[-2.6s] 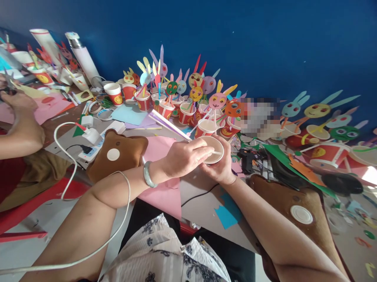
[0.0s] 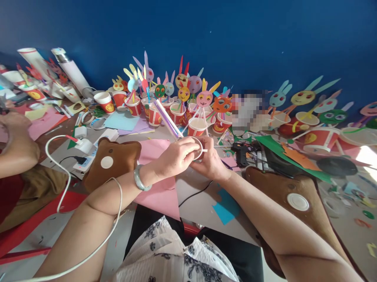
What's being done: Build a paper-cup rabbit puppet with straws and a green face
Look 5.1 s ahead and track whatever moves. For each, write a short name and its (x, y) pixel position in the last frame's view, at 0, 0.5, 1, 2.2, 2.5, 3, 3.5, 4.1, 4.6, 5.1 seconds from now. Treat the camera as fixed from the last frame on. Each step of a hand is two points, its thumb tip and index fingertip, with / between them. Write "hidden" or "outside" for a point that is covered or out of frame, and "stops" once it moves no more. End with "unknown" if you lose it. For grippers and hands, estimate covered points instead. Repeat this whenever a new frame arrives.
red paper cup with purple and white straws: (194, 150) (196, 146) (188, 146) (183, 148) (185, 148) (193, 144) (194, 144) (198, 147) (201, 144) (195, 142)
left hand: (193, 150)/(200, 154) (197, 151)/(201, 151) (189, 146)/(196, 147) (195, 144)/(190, 130) (195, 144)/(189, 130) (200, 148)/(191, 129) (181, 133)/(181, 134) (186, 131)/(184, 136) (192, 129)/(187, 135) (188, 132)/(184, 136)
right hand: (185, 159)/(193, 139) (187, 153)/(195, 139) (194, 144)/(197, 145) (203, 140)/(201, 141) (206, 142)/(203, 142) (206, 136)/(206, 133) (205, 136)/(207, 134) (211, 139)/(214, 137) (217, 134)/(217, 133) (202, 138)/(202, 139)

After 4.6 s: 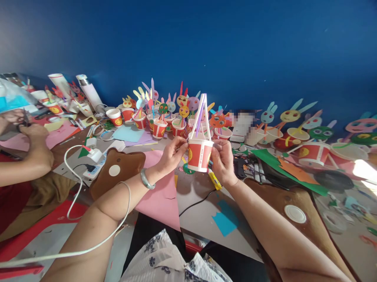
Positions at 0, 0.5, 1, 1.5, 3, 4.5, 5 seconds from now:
red paper cup with purple and white straws: (199, 155) (194, 154) (198, 151) (195, 152) (203, 166) (199, 165) (197, 156)
left hand: (190, 142)/(186, 147) (188, 144)/(184, 148) (187, 141)/(185, 146) (187, 143)/(184, 147) (203, 181)/(204, 154) (201, 178)/(202, 160) (201, 170)/(199, 147)
right hand: (212, 146)/(213, 146) (200, 150)/(201, 151) (208, 146)/(205, 151) (205, 148)/(206, 148) (210, 151)/(212, 155) (202, 157)/(207, 159) (209, 147)/(213, 147)

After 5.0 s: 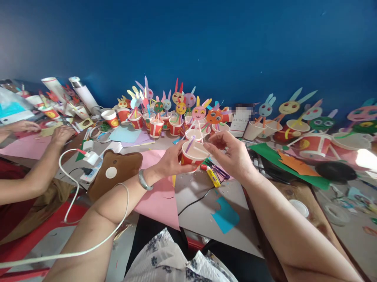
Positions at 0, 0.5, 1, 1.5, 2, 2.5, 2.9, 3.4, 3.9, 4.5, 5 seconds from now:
red paper cup with purple and white straws: (193, 154) (190, 154) (189, 150) (187, 155) (184, 155) (183, 157) (187, 168) (189, 170) (189, 173) stops
left hand: (198, 168)/(195, 144) (193, 157)/(186, 140) (194, 158)/(185, 139) (181, 139)/(178, 149) (183, 139)/(184, 141) (185, 140)/(184, 143) (197, 155)/(194, 158) (197, 156)/(193, 159) (197, 155)/(195, 157) (198, 156)/(194, 157) (195, 154)/(194, 153)
right hand: (204, 144)/(209, 144) (204, 149)/(208, 153) (202, 146)/(202, 148) (198, 149)/(201, 154) (194, 154)/(195, 158) (187, 159)/(191, 147) (191, 153)/(192, 152) (191, 150)/(192, 153) stops

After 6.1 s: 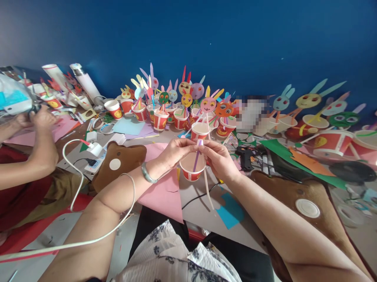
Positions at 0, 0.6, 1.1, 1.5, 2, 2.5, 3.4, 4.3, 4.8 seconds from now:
red paper cup with purple and white straws: (192, 167) (192, 167) (189, 164) (188, 168) (187, 166) (188, 165) (187, 166) (193, 157) (199, 152)
left hand: (204, 148)/(198, 147) (202, 146)/(196, 148) (200, 142)/(196, 145) (199, 142)/(194, 146) (200, 141)/(195, 145) (197, 138)/(195, 144) (196, 142)/(194, 143) (201, 156)/(202, 138) (204, 169)/(206, 139)
right hand: (198, 146)/(194, 144) (197, 150)/(194, 145) (193, 149)/(199, 150) (192, 151)/(197, 151) (190, 154)/(195, 153) (193, 150)/(197, 152) (190, 154)/(196, 154) (203, 141)/(206, 144) (207, 146)/(209, 146)

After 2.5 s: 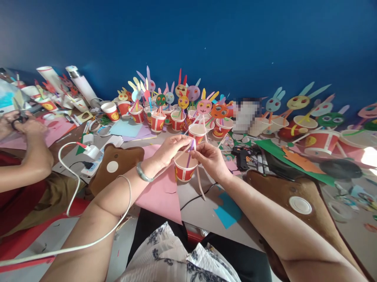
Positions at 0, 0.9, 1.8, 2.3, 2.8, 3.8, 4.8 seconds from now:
red paper cup with purple and white straws: (186, 166) (184, 167) (191, 158) (196, 153) (198, 159) (200, 163) (190, 157)
left hand: (194, 140)/(192, 145) (193, 143)/(191, 144) (198, 156)/(199, 139) (202, 169)/(203, 140) (206, 176)/(208, 145) (208, 177)/(207, 154) (190, 147)/(192, 145)
right hand: (190, 151)/(195, 153) (187, 154)/(193, 155) (200, 142)/(203, 145) (204, 146)/(206, 147) (204, 151)/(207, 154) (201, 160)/(204, 164) (201, 144)/(203, 142)

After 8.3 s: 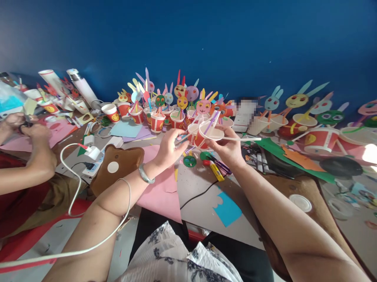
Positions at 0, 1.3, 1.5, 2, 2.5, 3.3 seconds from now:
red paper cup with purple and white straws: (208, 136) (200, 154) (201, 155) (201, 159) (195, 157) (196, 156)
left hand: (190, 139)/(186, 136) (184, 147)/(189, 148) (183, 149)/(193, 147) (190, 154)/(195, 156) (191, 153)/(190, 152) (190, 153)/(191, 154)
right hand: (204, 140)/(211, 128) (198, 157)/(195, 146) (198, 159)/(196, 147) (197, 164)/(196, 151) (195, 167)/(191, 149) (197, 165)/(196, 151)

